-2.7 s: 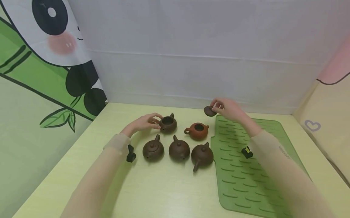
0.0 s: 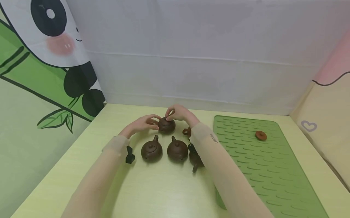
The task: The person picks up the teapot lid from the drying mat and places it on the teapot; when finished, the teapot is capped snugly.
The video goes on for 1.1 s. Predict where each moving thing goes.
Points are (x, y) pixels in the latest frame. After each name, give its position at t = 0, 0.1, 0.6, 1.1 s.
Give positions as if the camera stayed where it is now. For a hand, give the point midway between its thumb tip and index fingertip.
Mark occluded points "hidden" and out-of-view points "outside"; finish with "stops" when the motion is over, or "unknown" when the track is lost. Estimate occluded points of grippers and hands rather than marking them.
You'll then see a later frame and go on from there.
right hand: (162, 118) (162, 118) (161, 119) (173, 110)

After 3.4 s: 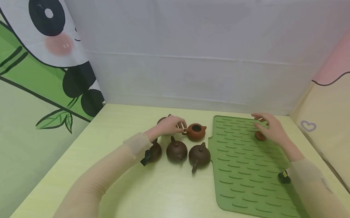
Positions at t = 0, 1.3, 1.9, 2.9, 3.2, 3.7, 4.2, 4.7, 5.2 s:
reddish-orange teapot lid: (260, 136) (260, 131) (253, 128) (219, 119) (212, 119) (202, 120) (198, 122) (197, 125) (196, 127)
right hand: (247, 119) (255, 129) (248, 127) (215, 118) (207, 118) (198, 119) (194, 121) (192, 124) (192, 126)

